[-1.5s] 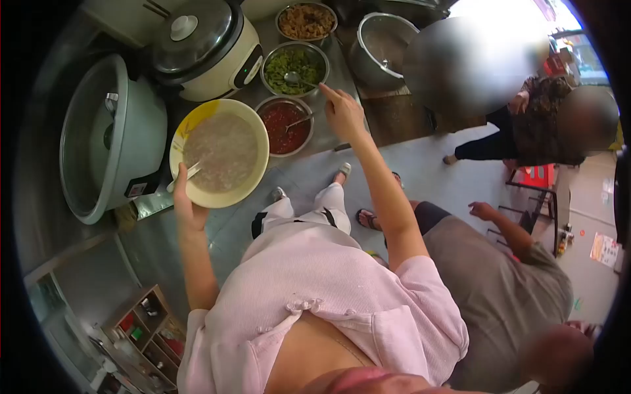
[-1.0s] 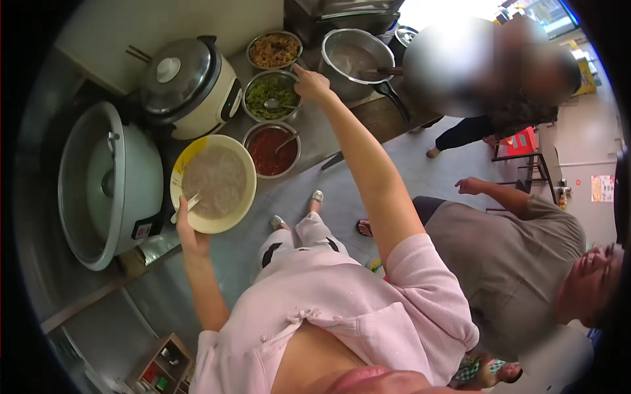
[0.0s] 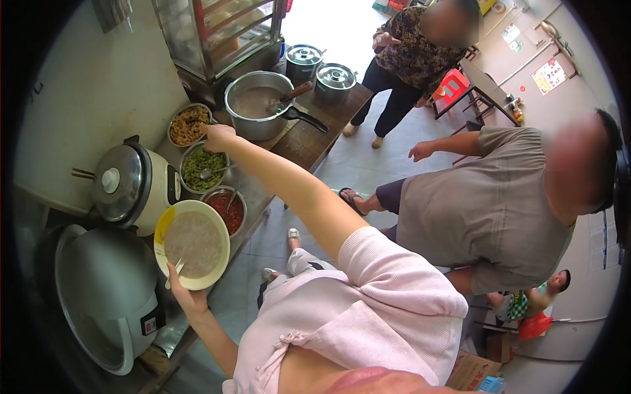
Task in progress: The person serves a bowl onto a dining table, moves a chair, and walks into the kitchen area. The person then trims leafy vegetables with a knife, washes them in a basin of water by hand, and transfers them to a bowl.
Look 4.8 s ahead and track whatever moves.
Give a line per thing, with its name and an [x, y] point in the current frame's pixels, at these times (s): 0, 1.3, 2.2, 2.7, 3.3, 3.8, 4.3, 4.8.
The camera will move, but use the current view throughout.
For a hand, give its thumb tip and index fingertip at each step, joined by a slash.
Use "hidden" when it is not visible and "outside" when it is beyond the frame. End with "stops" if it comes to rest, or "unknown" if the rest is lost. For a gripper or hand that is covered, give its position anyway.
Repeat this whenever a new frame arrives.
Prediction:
yellow and cream bowl of porridge: [191, 244] [420, 106] [479, 115] [489, 101] [494, 89] [491, 86] stops
left hand: [168, 265]/[176, 252] [397, 80]/[403, 92] [468, 96]/[468, 108] [481, 87]/[480, 97] [488, 80]/[487, 86] [485, 78]/[483, 83] stops
right hand: [210, 144]/[206, 132] [443, 120]/[428, 115] [490, 132]/[480, 128] [497, 114]/[490, 112] [502, 98]/[495, 97] [496, 92]/[492, 90] [496, 94]/[492, 92] [491, 90]/[489, 89]

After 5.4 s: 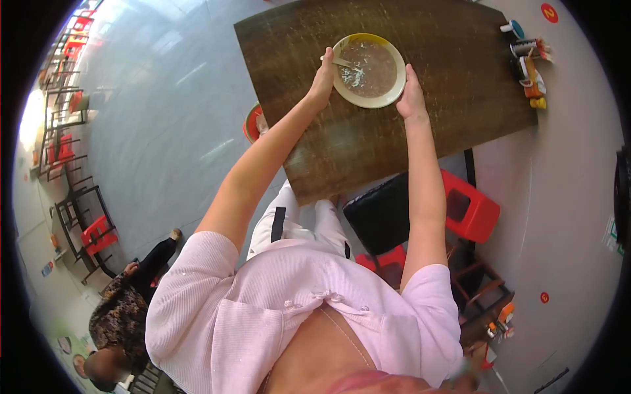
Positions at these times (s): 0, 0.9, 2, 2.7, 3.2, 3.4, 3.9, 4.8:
yellow and cream bowl of porridge: [367, 70] [400, 143] stops
wooden chair with black seat: [381, 215] [381, 215] [390, 235] [388, 237] [388, 236] [387, 239] [388, 244] [391, 235]
left hand: [328, 50]/[343, 59] [355, 146]/[359, 140] [370, 299]/[371, 285] [234, 332]/[235, 328] [242, 334]/[243, 330] [256, 327]/[258, 325] [260, 331]/[262, 327] [292, 347]/[297, 340]
right hand: [409, 65]/[393, 61] [429, 156]/[432, 151] [404, 280]/[401, 283] [403, 283]/[401, 281] [405, 283]/[403, 279] [404, 287]/[404, 283] [404, 292]/[403, 288] [403, 283]/[402, 278]

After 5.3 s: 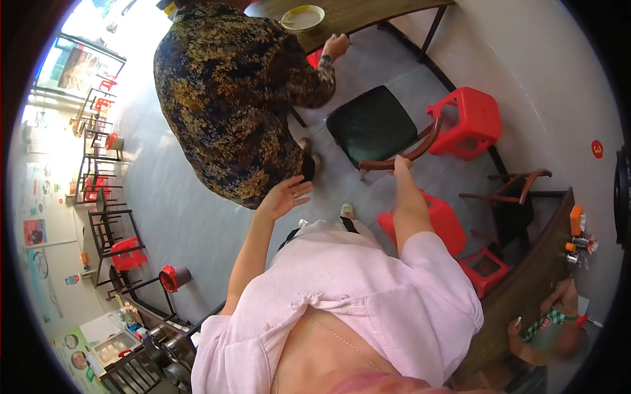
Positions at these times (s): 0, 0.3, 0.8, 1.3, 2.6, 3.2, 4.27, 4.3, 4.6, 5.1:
wooden chair with black seat: [373, 127] [368, 138] [362, 151] [362, 151] [361, 153] [347, 145] [338, 153] [338, 153] [338, 153] hidden
left hand: [292, 178]/[305, 177] [291, 198]/[301, 194] [267, 223]/[278, 220] [273, 216]/[281, 215] [209, 239]/[217, 236] [188, 238]/[195, 236] [181, 253]/[187, 251] [181, 253]/[187, 252] [175, 263]/[179, 261] [187, 328]/[188, 327]
right hand: [398, 156]/[402, 159] [388, 170]/[399, 176] [377, 190]/[388, 194] [372, 190]/[380, 195] [349, 175]/[357, 182] [323, 166]/[331, 173] [294, 175]/[300, 184] [290, 177]/[296, 185] [271, 208]/[277, 210] [202, 242]/[207, 240]

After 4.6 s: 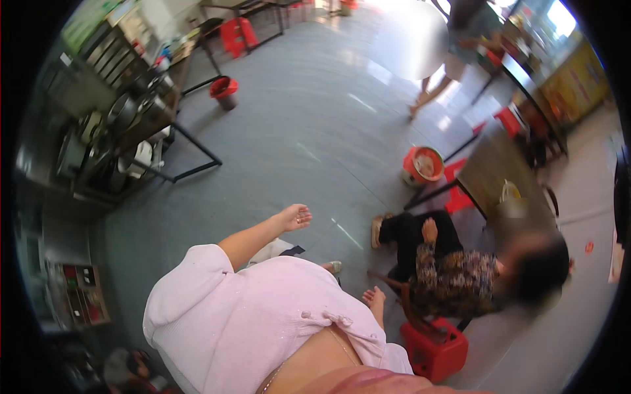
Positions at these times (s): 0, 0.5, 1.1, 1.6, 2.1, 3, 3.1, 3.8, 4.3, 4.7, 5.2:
left hand: [304, 206]/[306, 210] [209, 206]/[211, 207] [173, 216]/[175, 215] [154, 250]/[154, 249] [60, 221]/[62, 216] unknown
right hand: [375, 285]/[372, 288] [324, 216]/[326, 217] [265, 171]/[268, 174] [158, 176]/[159, 179] [150, 182]/[153, 183] [99, 256]/[100, 256] [100, 258]/[102, 258] [91, 287]/[90, 286] [89, 304]/[89, 304] [94, 342]/[95, 340] [89, 362]/[90, 361]

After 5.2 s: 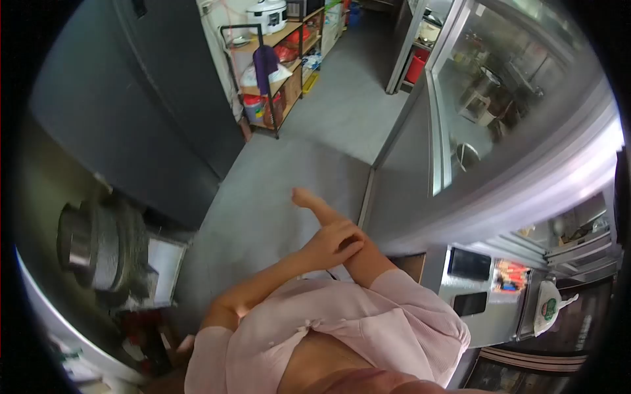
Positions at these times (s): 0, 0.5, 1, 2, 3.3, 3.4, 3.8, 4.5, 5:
left hand: [362, 246]/[363, 241] [381, 94]/[375, 94] [377, 40]/[374, 42] [386, 7]/[385, 8] [367, 5]/[367, 5] outside [362, 6]/[362, 7] outside [399, 6]/[400, 7]
right hand: [293, 197]/[294, 196] [354, 122]/[356, 125] [362, 70]/[363, 73] [375, 25]/[375, 27] outside outside outside outside outside

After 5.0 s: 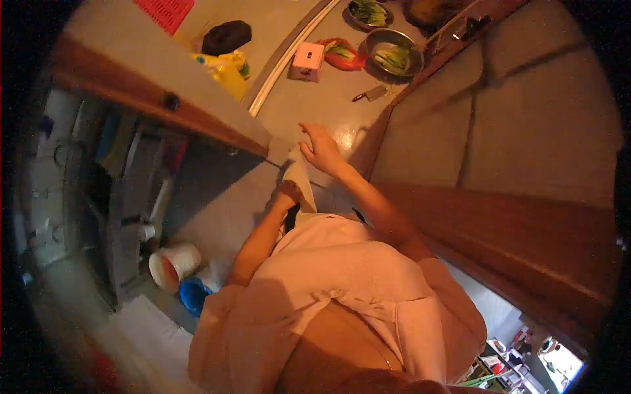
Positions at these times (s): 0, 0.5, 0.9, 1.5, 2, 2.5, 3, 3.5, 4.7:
left hand: [300, 193]/[298, 185] [284, 133]/[280, 130] [307, 75]/[304, 73] [328, 30]/[327, 30] outside [365, 9]/[362, 11] [339, 42]/[337, 43] [336, 45]/[335, 45] [341, 45]/[342, 44]
right hand: [304, 142]/[305, 124] [339, 123]/[345, 124] [351, 89]/[354, 96] [368, 37]/[369, 39] [368, 48]/[366, 45] [364, 19]/[362, 20] [395, 45]/[395, 48] [387, 41]/[388, 43] [354, 49]/[352, 50]

